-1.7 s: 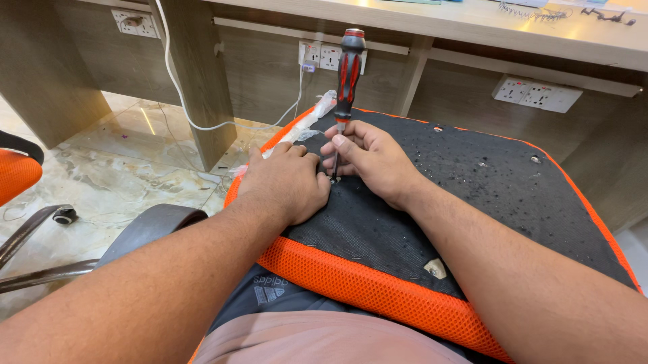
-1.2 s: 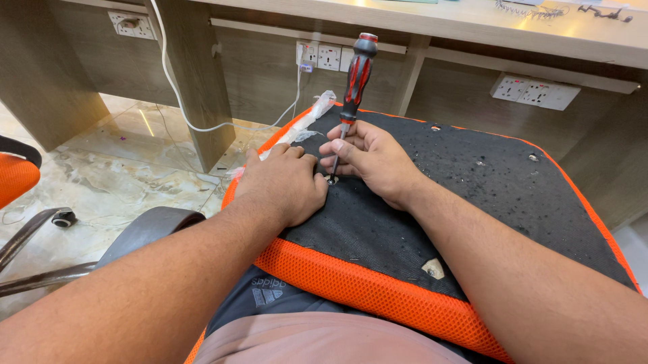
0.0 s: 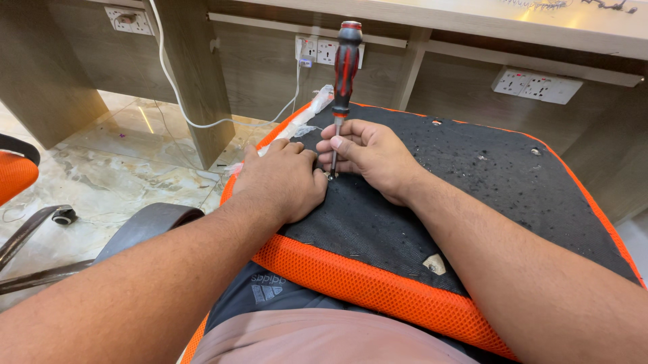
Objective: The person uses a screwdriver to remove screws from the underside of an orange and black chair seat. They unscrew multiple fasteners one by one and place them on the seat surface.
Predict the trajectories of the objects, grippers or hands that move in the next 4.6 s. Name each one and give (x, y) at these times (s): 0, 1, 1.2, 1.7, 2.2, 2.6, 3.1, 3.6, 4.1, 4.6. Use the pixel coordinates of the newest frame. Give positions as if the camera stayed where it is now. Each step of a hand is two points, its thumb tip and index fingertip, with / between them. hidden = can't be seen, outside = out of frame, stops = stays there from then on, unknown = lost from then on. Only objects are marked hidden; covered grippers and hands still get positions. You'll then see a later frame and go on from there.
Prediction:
right hand: (335, 139)/(324, 137) (335, 138)/(329, 135) (333, 138)/(337, 139) (329, 141)/(337, 138) (329, 143)/(334, 139) (329, 145)/(328, 136) stops

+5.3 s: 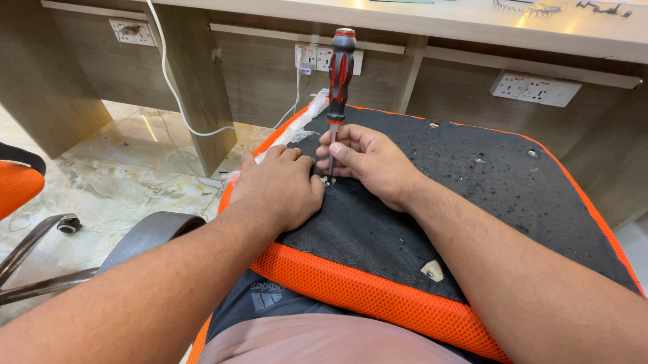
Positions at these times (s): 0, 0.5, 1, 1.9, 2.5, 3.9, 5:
left hand: (313, 179)/(304, 168) (313, 178)/(305, 164) (313, 179)/(305, 164) (312, 179)/(304, 164) (308, 180)/(301, 170) (314, 186)/(317, 182) (315, 184)/(318, 180)

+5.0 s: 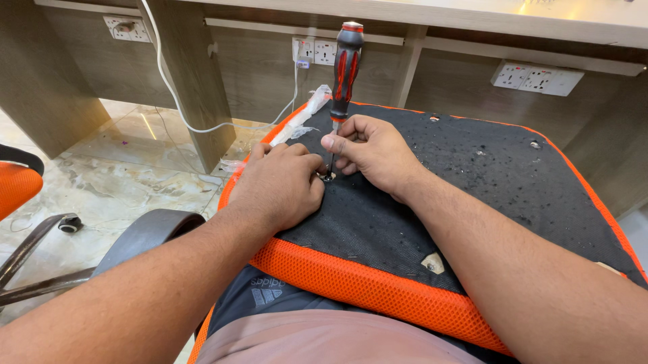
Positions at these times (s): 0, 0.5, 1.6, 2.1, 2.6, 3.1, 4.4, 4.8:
red and black screwdriver: (341, 97) (342, 97) (340, 96) (344, 98) (351, 101) (354, 102) (344, 98) (349, 100)

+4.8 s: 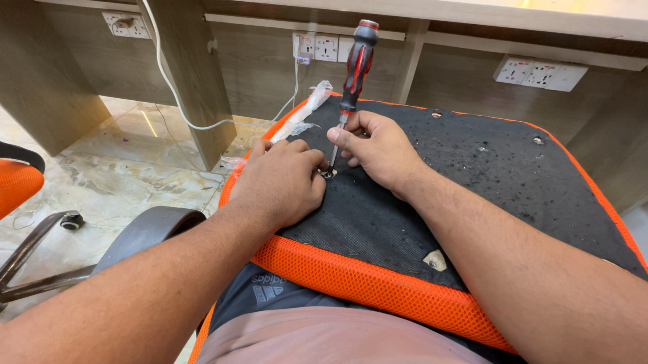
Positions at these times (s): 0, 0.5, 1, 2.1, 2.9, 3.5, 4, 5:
right hand: (334, 132)/(339, 141) (334, 133)/(334, 141) (334, 133)/(326, 133) (333, 135)/(333, 138) (332, 138)/(327, 139) (327, 143)/(333, 146) (328, 136)/(323, 135) (340, 130)/(332, 135)

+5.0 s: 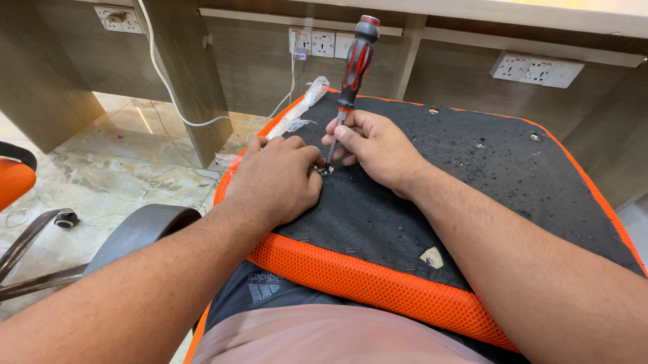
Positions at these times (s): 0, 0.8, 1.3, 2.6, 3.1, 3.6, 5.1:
red and black screwdriver: (348, 92) (350, 94) (349, 92) (401, 84) (447, 89) (583, 107) (530, 97)
left hand: (312, 174)/(316, 168) (313, 174)/(316, 166) (312, 174)/(314, 166) (320, 180)/(324, 177) (396, 175)/(390, 152) (506, 191)/(487, 174) (497, 186)/(474, 182)
right hand: (337, 127)/(329, 131) (334, 133)/(323, 131) (327, 135)/(324, 139) (372, 116)/(372, 122) (418, 135)/(415, 134) (525, 149)/(523, 147) (503, 144)/(494, 130)

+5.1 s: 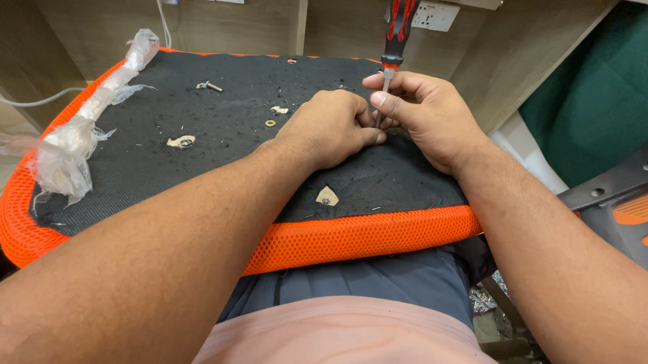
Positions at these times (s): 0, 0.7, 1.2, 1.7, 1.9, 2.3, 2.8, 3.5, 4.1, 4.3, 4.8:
red and black screwdriver: (394, 49) (403, 47) (416, 48) (412, 45) (415, 44) (404, 43) (410, 43) (405, 50) (399, 49) (404, 51) (398, 48)
left hand: (381, 141)/(362, 141) (379, 135)/(369, 133) (388, 136)/(373, 134) (391, 137)/(369, 136) (388, 138)/(369, 137) (396, 113)/(399, 120) (404, 117)/(398, 115) (391, 128)/(387, 121) (400, 124)/(381, 121) (396, 123)/(395, 121) (395, 122)/(387, 120)
right hand: (379, 99)/(370, 86) (385, 98)/(375, 92) (402, 58)/(397, 48) (414, 53)/(393, 52) (413, 55)/(399, 57) (420, 51)/(385, 55) (412, 53)/(384, 74) (391, 78)/(370, 85) (390, 85)/(376, 85) (392, 81)/(377, 85) (390, 86)/(378, 88)

